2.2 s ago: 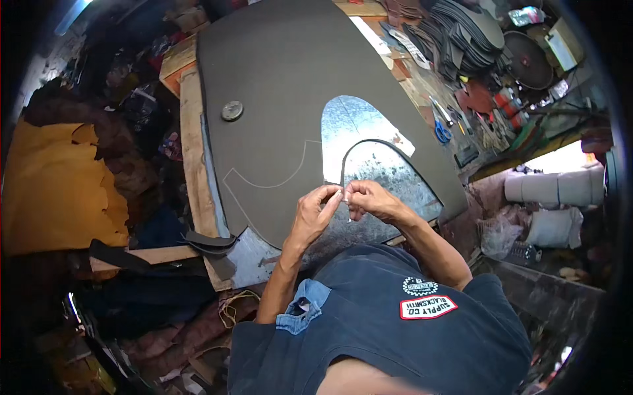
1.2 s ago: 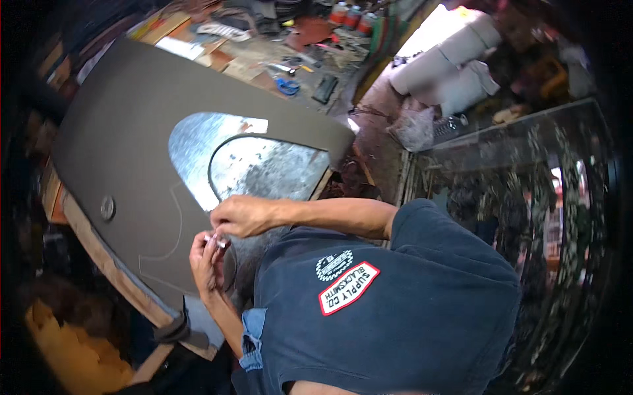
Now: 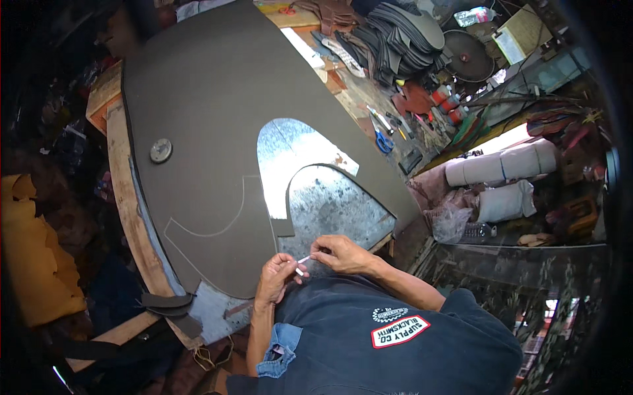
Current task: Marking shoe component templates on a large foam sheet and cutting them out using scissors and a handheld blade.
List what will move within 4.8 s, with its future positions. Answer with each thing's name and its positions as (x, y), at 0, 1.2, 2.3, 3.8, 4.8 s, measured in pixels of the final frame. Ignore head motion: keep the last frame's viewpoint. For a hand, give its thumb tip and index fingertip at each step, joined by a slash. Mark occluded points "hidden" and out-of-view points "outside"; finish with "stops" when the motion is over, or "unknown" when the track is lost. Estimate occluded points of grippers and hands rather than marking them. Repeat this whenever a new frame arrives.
small white marking pen refill: (299, 271) (302, 277) (297, 257) stops
left hand: (293, 263)/(295, 261) (301, 274)/(294, 266) (300, 261)/(297, 251) (296, 256)/(298, 248) (298, 254)/(299, 243)
right hand: (314, 257)/(317, 254) (331, 242)/(331, 240) (347, 225)/(348, 226) (313, 259)/(311, 256) (309, 255)/(304, 250)

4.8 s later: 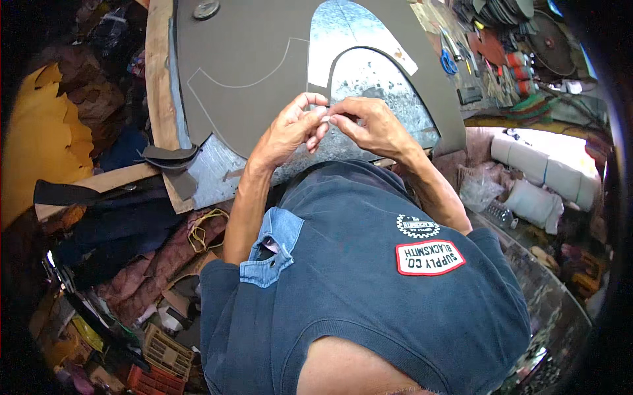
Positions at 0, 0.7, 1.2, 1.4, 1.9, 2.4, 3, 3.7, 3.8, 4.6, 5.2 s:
left hand: (325, 114)/(329, 107) (314, 105)/(320, 104) (320, 110)/(326, 112) (317, 109)/(323, 110) (317, 108)/(324, 110) (319, 111)/(325, 112) (318, 113)/(323, 115) (310, 114)/(316, 114) (309, 115)/(314, 114) (313, 127)/(317, 127) (303, 120)/(307, 118)
right hand: (337, 119)/(333, 115) (328, 117)/(327, 129) (329, 122)/(328, 133) (328, 121)/(326, 132) (324, 122)/(320, 131) (325, 124)/(323, 135) (325, 126)/(323, 136) (323, 124)/(320, 135) (323, 125)/(321, 135) (325, 124)/(328, 127) (325, 127)/(311, 109)

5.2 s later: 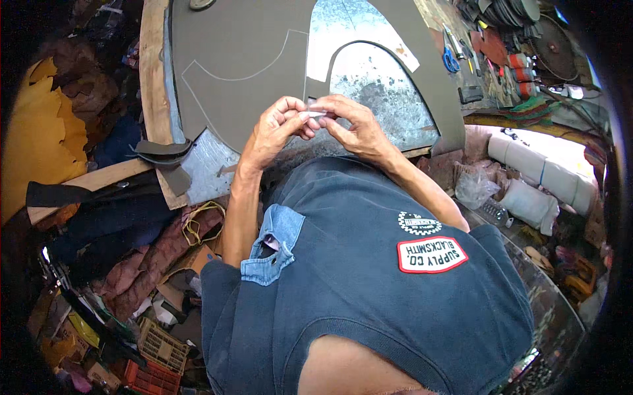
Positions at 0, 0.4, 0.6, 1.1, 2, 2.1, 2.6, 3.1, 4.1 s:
small white marking pen refill: (315, 115) (313, 114) (312, 115) (311, 104) (299, 132) (300, 138) (308, 154) (316, 166) (311, 154)
thin white tape strip: hidden hidden hidden hidden (315, 122) (317, 125) (320, 134) (325, 139) (331, 130)
left hand: (303, 116)/(307, 113) (307, 120)/(307, 115) (310, 122)/(312, 106) (309, 107)/(313, 103) (300, 118)/(301, 109) (305, 124)/(307, 117) (305, 142)/(306, 145) (312, 155)/(313, 156) (310, 144)/(311, 144)
right hand: (326, 123)/(312, 104) (319, 119)/(313, 104) (318, 116)/(313, 102) (318, 115)/(309, 89) (331, 122)/(324, 119) (331, 122)/(325, 120) (339, 129)/(331, 131) (340, 126)/(335, 127) (357, 122)/(353, 124)

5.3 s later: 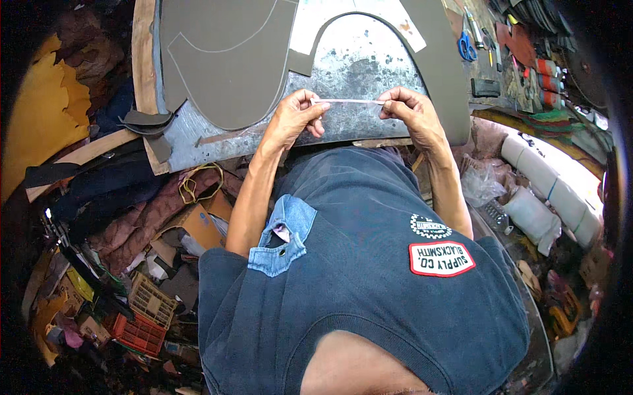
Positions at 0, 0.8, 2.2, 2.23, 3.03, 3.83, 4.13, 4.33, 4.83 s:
small white marking pen refill: (316, 107) (322, 91) (312, 87) (313, 87) (333, 95) (335, 83) stops
left hand: (325, 105)/(320, 105) (325, 88)/(326, 87) (309, 77)/(328, 71) (311, 78)/(330, 72) (327, 92)/(347, 72) (322, 80)/(333, 77) (320, 75)/(332, 76) (320, 72)/(333, 77) (323, 69)/(332, 82)
right hand: (385, 103)/(380, 103) (394, 104)/(388, 103) (397, 156)/(404, 158) (396, 150)/(403, 151) (343, 95)/(333, 93) (345, 85)/(338, 86) stops

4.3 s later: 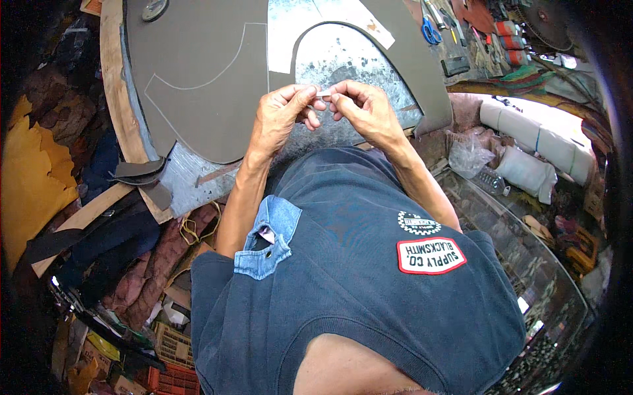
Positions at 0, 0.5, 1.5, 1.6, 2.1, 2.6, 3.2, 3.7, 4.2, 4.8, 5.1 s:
small white marking pen refill: (323, 94) (323, 94) (316, 105) stops
left hand: (308, 89)/(320, 91) (311, 86)/(320, 96) (324, 80)/(320, 101) stops
right hand: (335, 97)/(328, 98) (335, 97)/(328, 97) (323, 109)/(319, 114) stops

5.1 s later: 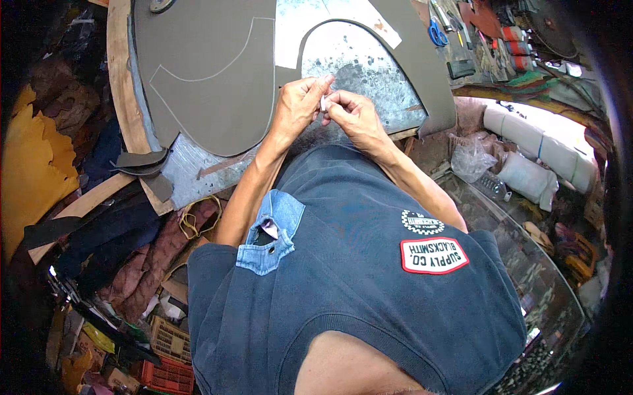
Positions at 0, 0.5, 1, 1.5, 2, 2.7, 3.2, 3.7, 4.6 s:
left hand: (329, 78)/(330, 97) (321, 77)/(326, 91) (317, 77)/(325, 88) (320, 78)/(322, 90) (315, 87)/(322, 87) (312, 98)/(317, 90) (316, 98)/(320, 88) (321, 97)/(321, 90) (322, 92)/(318, 87)
right hand: (325, 106)/(319, 111) (326, 101)/(319, 109) (326, 101)/(318, 107) (328, 101)/(327, 100) (328, 98)/(324, 104) (330, 120)/(330, 127) (331, 136)/(332, 135) (334, 93)/(329, 92) (333, 88)/(329, 90)

